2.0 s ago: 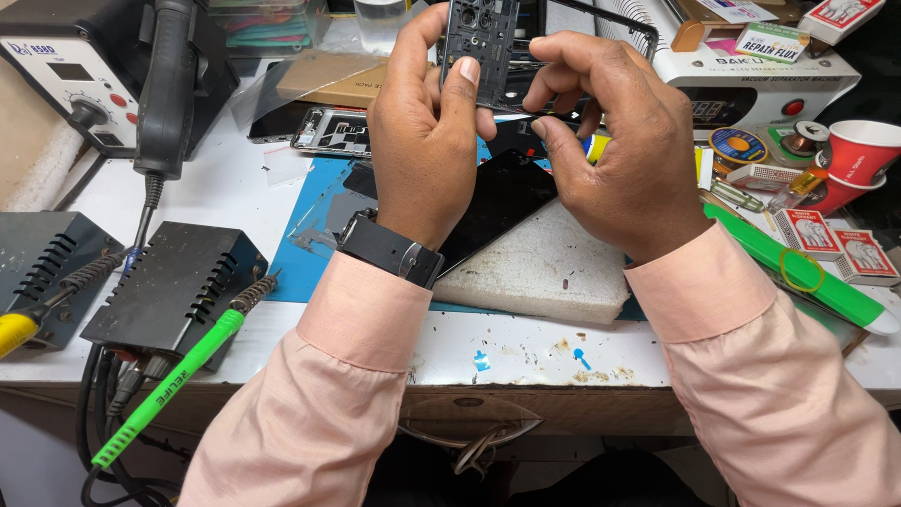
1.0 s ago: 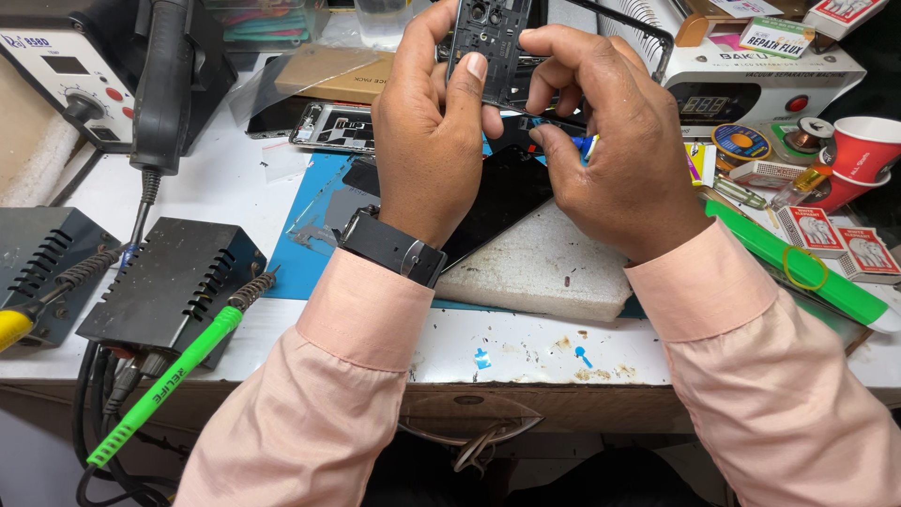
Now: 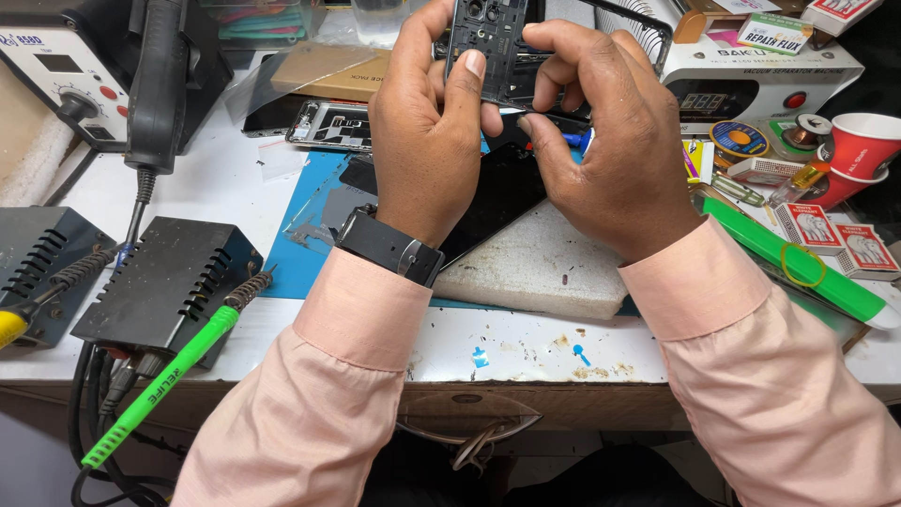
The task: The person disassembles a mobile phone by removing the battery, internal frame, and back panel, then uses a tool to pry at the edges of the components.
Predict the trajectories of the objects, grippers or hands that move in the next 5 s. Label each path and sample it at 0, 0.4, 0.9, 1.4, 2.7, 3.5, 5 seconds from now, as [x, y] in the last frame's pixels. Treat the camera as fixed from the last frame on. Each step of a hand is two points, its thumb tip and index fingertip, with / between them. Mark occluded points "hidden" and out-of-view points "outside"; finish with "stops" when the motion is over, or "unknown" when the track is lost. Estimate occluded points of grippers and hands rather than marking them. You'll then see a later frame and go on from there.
black phone mid-frame with camera cover: [555, 46] [556, 46] [553, 47] [551, 44] [572, 37] outside [460, 20]
smartphone with black screen and exposed battery: [484, 201] [484, 201] [484, 201] [484, 201] [484, 201] [508, 180] [448, 42]
left hand: [475, 56]/[468, 9] [476, 56]/[470, 9] [476, 56]/[470, 11] [473, 53]/[469, 13] [463, 70]/[468, 55] [536, 218]/[496, 129] [376, 0]/outside
right hand: [533, 122]/[539, 44] [537, 121]/[539, 46] [534, 121]/[536, 46] [543, 122]/[551, 30] outside/[687, 0] outside [500, 154]/[494, 128]

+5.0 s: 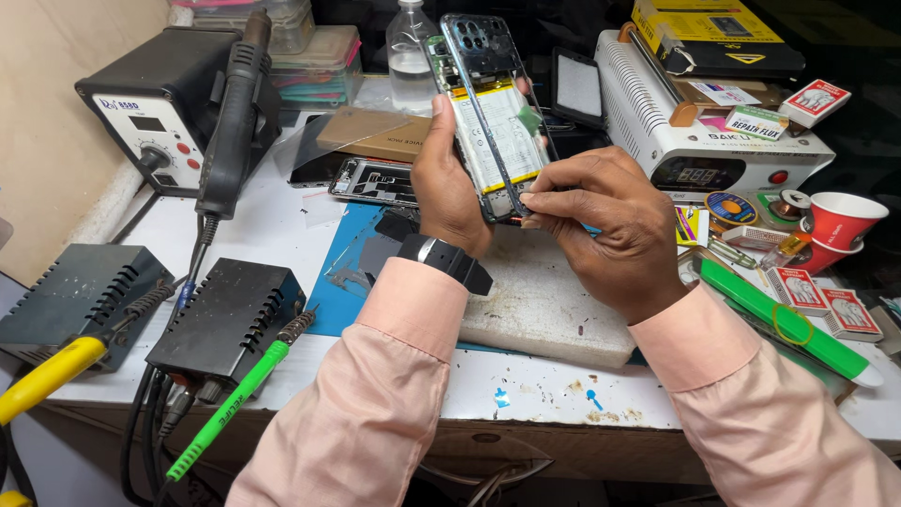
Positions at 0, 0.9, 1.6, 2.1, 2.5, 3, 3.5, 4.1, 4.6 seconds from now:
black phone mid-frame with camera cover: [500, 115] [485, 121] stops
left hand: [431, 96]/[500, 72] [428, 102]/[496, 69] [429, 104]/[497, 76] [416, 109]/[500, 82] [439, 101]/[507, 84] [431, 99]/[513, 88] [444, 98]/[500, 81] [445, 101]/[507, 77] [443, 97]/[528, 88]
right hand: [529, 221]/[527, 202] [523, 227]/[512, 209] [522, 227]/[506, 213] [526, 225]/[504, 211] [525, 231]/[504, 214] [515, 235]/[511, 220] [560, 181]/[563, 169] [555, 198]/[545, 217] [551, 196]/[540, 211]

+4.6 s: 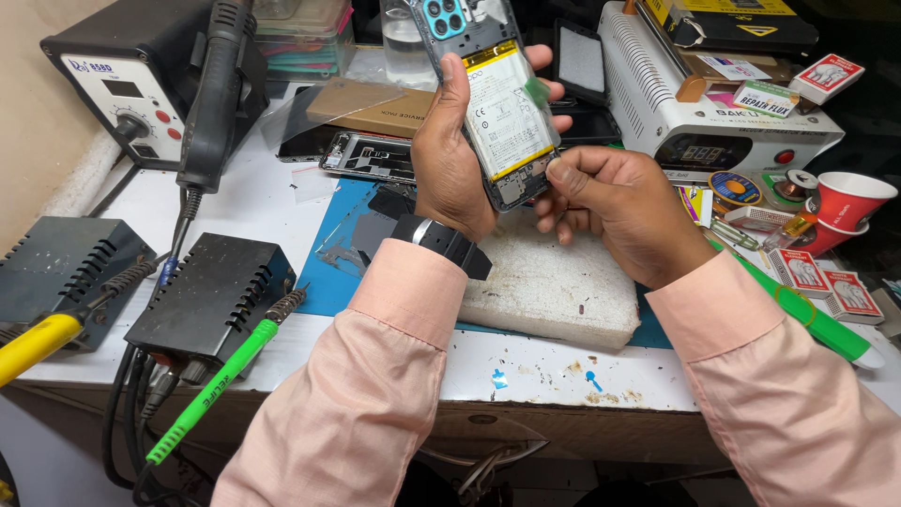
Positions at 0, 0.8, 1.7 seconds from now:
black phone mid-frame with camera cover: [491, 94] [498, 111] [561, 125]
smartphone with black screen and exposed battery: [494, 99] [498, 112] [560, 127]
left hand: [444, 59]/[535, 51] [457, 69]/[509, 74] [573, 106]/[551, 28]
right hand: [555, 169]/[543, 186] [549, 170]/[573, 171] [604, 153]/[599, 99]

